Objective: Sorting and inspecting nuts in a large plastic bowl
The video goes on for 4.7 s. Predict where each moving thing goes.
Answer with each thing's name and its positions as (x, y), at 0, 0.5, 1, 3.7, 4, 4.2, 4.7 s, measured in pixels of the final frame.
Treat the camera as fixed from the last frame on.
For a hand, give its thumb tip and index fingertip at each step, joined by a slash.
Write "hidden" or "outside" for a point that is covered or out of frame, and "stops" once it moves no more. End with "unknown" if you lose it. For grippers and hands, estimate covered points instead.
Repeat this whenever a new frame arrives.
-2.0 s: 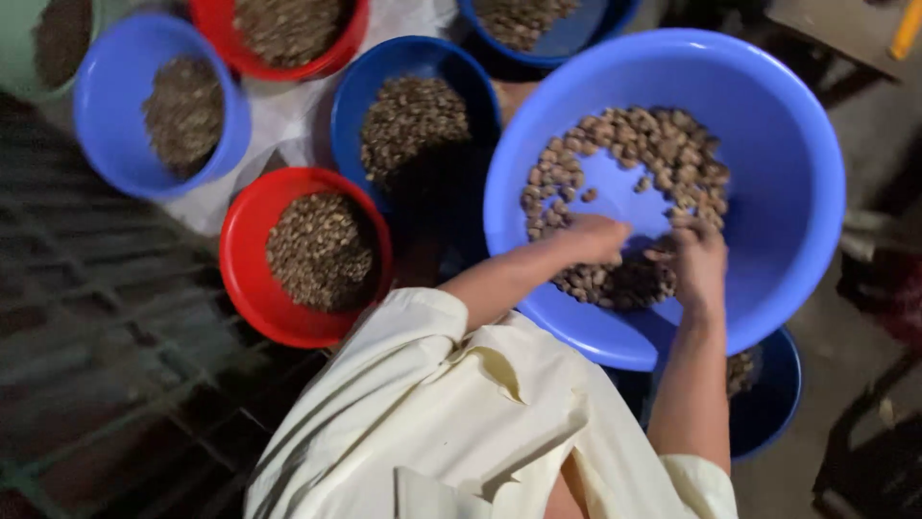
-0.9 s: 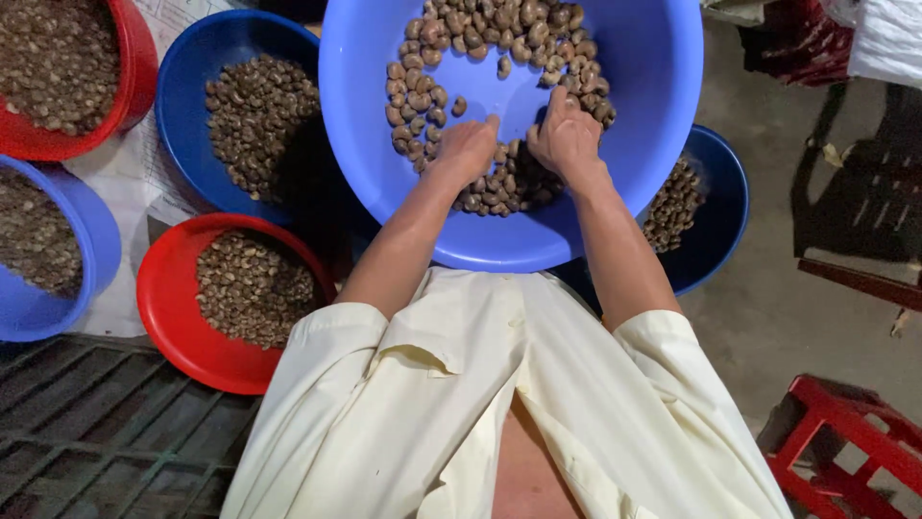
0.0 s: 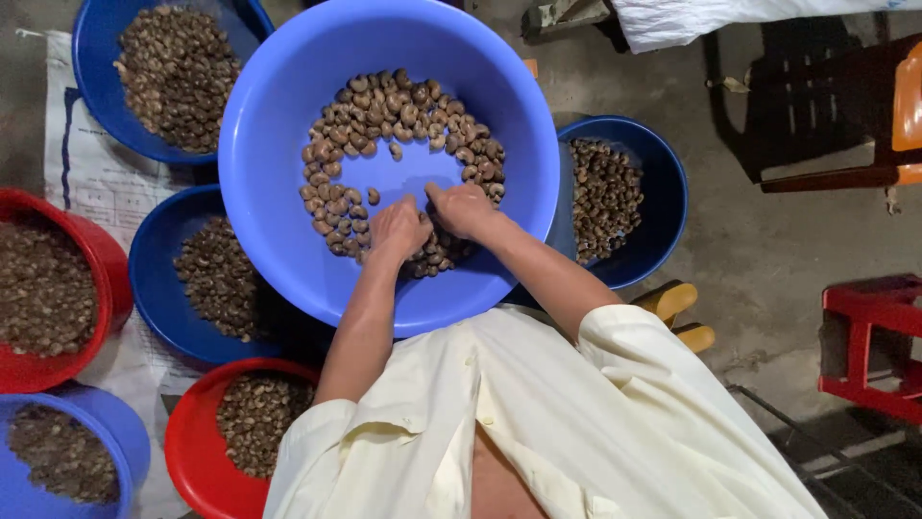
handful of brown nuts: hidden (393, 193) (442, 173) hidden hidden hidden hidden
left hand: (424, 220)/(410, 217) (408, 184)/(400, 197) (432, 186)/(428, 164) (422, 430)/(406, 461) (456, 338)/(446, 331) (410, 234)/(400, 203) (427, 272)/(423, 258)
right hand: (438, 213)/(432, 187) (418, 192)/(428, 200) (441, 132)/(418, 159) unknown

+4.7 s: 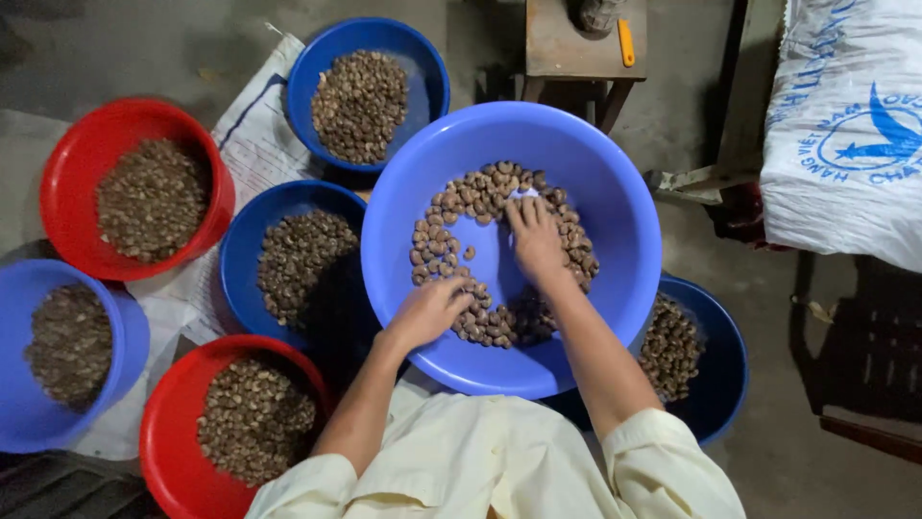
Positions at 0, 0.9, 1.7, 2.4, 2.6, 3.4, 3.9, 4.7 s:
handful of brown nuts: hidden hidden (533, 232) (517, 263) (518, 266) (530, 248) (500, 242) (688, 319)
left hand: (469, 300)/(469, 289) (491, 234)/(491, 231) (497, 246)/(492, 235) (488, 251)/(481, 243) (486, 251)/(481, 243) (485, 267)/(480, 257) (478, 212)/(475, 209) (483, 286)/(488, 273)
right hand: (516, 233)/(509, 205) (512, 227)/(522, 215) (530, 197)/(530, 217) (500, 261)/(514, 246) (499, 263)/(514, 248) (520, 229)/(525, 233) (501, 215)/(494, 227) (719, 305)/(700, 302)

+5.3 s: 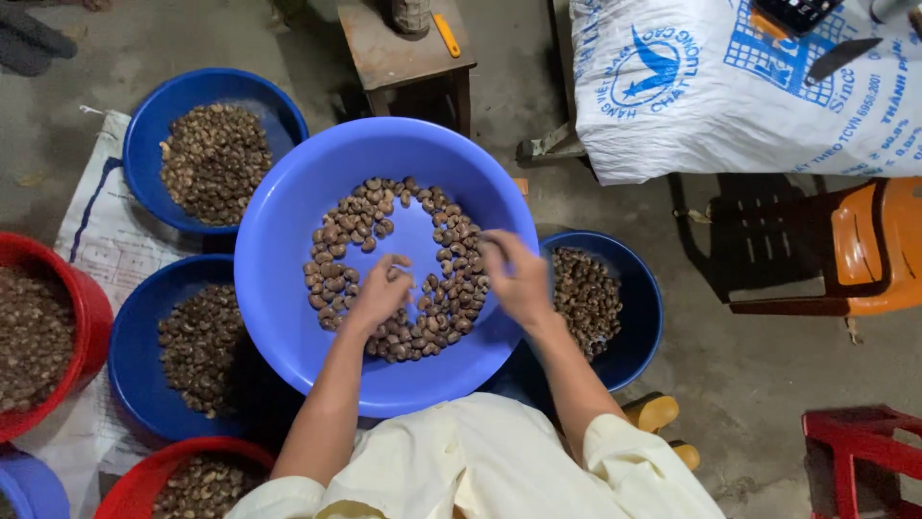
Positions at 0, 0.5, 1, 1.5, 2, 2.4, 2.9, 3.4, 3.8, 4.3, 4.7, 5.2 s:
handful of brown nuts: hidden hidden (430, 264) (430, 249) (438, 293) (431, 282) (431, 274) (437, 297) (442, 253) (458, 260) (434, 267) (456, 244)
left hand: (407, 280)/(409, 270) (385, 263)/(383, 273) (398, 300)/(385, 291) (398, 294)/(386, 293) (396, 296)/(387, 295) (390, 300)/(385, 292) (394, 285)/(386, 282) (382, 255)/(387, 261) (405, 277)/(397, 267) (407, 269)/(400, 274) (387, 248)/(392, 255) (378, 270)/(380, 257)
right hand: (484, 247)/(481, 237) (423, 266)/(421, 264) (415, 270)/(422, 258) (415, 226)/(418, 243) (434, 299)/(422, 271) (412, 288)/(420, 288) (410, 272)/(420, 264) (432, 289)/(419, 279) (430, 227)/(426, 232) (444, 251)/(454, 233) (408, 250)/(418, 259) (456, 214)/(445, 232)

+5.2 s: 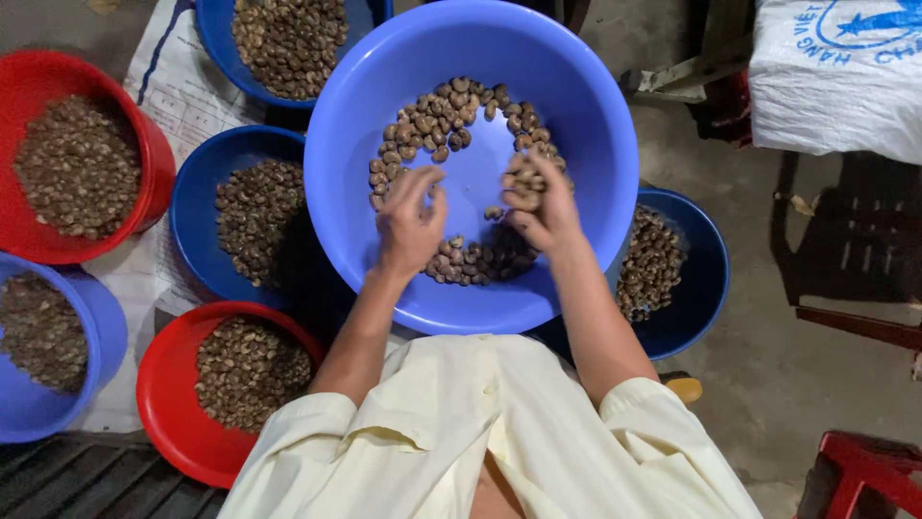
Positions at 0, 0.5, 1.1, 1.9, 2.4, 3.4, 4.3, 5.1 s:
large periwinkle plastic bowl: (471, 166) (465, 163) (466, 165) (433, 233) (433, 221) (414, 229) (410, 204) (406, 193)
handful of brown nuts: (526, 183) (689, 242) hidden hidden hidden hidden hidden hidden
left hand: (437, 191)/(443, 177) (339, 216)/(296, 191) (344, 211)/(301, 195) (281, 269)/(249, 240) (254, 272)/(240, 253) (230, 287)/(218, 267) (251, 242)/(243, 233) (223, 244)/(234, 252)
right hand: (537, 150)/(518, 167) (728, 222)/(701, 228) (583, 212)/(613, 194) (590, 237)/(610, 210) (584, 206)/(598, 176) (588, 226)/(599, 193) (579, 244)/(609, 211) (595, 256)/(617, 211)

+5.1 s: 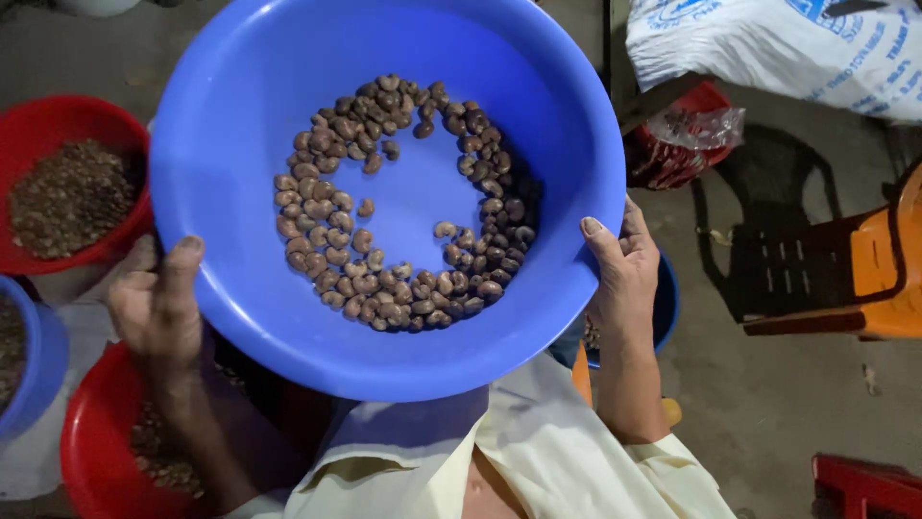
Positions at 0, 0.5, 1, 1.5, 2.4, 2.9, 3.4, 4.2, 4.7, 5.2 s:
large periwinkle plastic bowl: (389, 176) (408, 208) (357, 236) (355, 212) stops
handful of brown nuts: hidden hidden hidden hidden (379, 206) (395, 179) (390, 212) (390, 158) (398, 192) (431, 135)
left hand: (185, 248)/(197, 265) (252, 278)/(231, 297) (282, 155)/(293, 159) (342, 178)/(345, 169) (328, 166)/(327, 171) (359, 195)/(353, 196) (310, 140)/(313, 143) (342, 215)/(338, 208) (307, 146)/(311, 159) (327, 210)/(328, 211)
right hand: (591, 228)/(604, 188) (564, 227)/(579, 196) (485, 192)/(491, 132) (382, 194)/(376, 176) (363, 211)/(364, 186) (377, 153)/(382, 168) (368, 206)/(375, 197) (373, 135)/(379, 152) (375, 188)/(383, 164) (423, 100)/(421, 110)

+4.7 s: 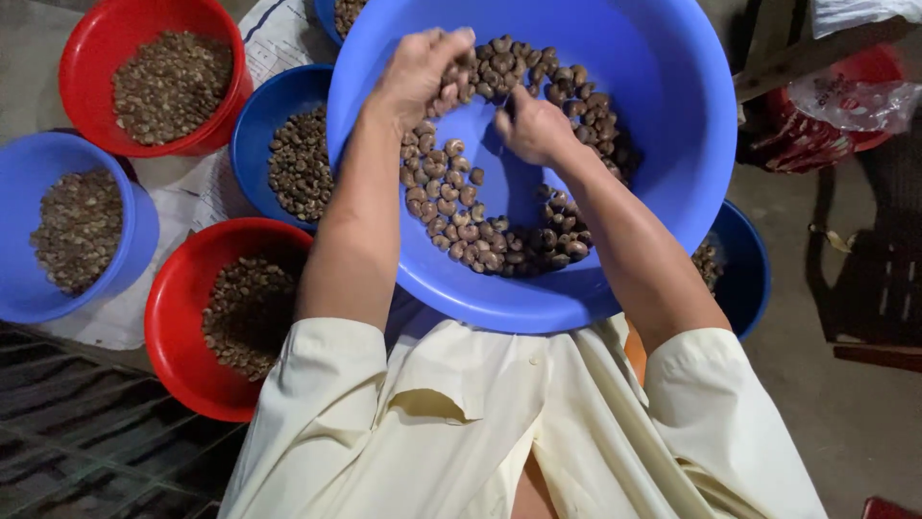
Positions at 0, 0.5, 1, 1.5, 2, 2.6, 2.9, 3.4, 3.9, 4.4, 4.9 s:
handful of brown nuts: (521, 124) (598, 68) (554, 124) (535, 108) (660, 129) (740, 239) hidden hidden hidden hidden hidden
handful of brown nuts: hidden hidden hidden hidden hidden hidden hidden (550, 134) (547, 182) (542, 155) (536, 117)
left hand: (467, 45)/(463, 62) (445, 124)/(445, 125) (443, 155)/(437, 146) (542, 8)/(533, 18) (616, 90)/(606, 78) (541, 195)/(556, 187) (519, 190)/(531, 186) (555, 140)/(560, 136) (530, 208)/(539, 198) (531, 209)/(528, 198) (547, 91)/(559, 113)
right hand: (502, 114)/(513, 89) (608, 23)/(597, 35) (544, 111)/(563, 90) (567, 39)/(514, 90) (707, 87)/(665, 93) (722, 217)/(744, 220) (746, 144)/(761, 123) (586, 203)/(587, 192) (585, 135)/(585, 120) (569, 215)/(567, 197) (586, 133)/(574, 135)

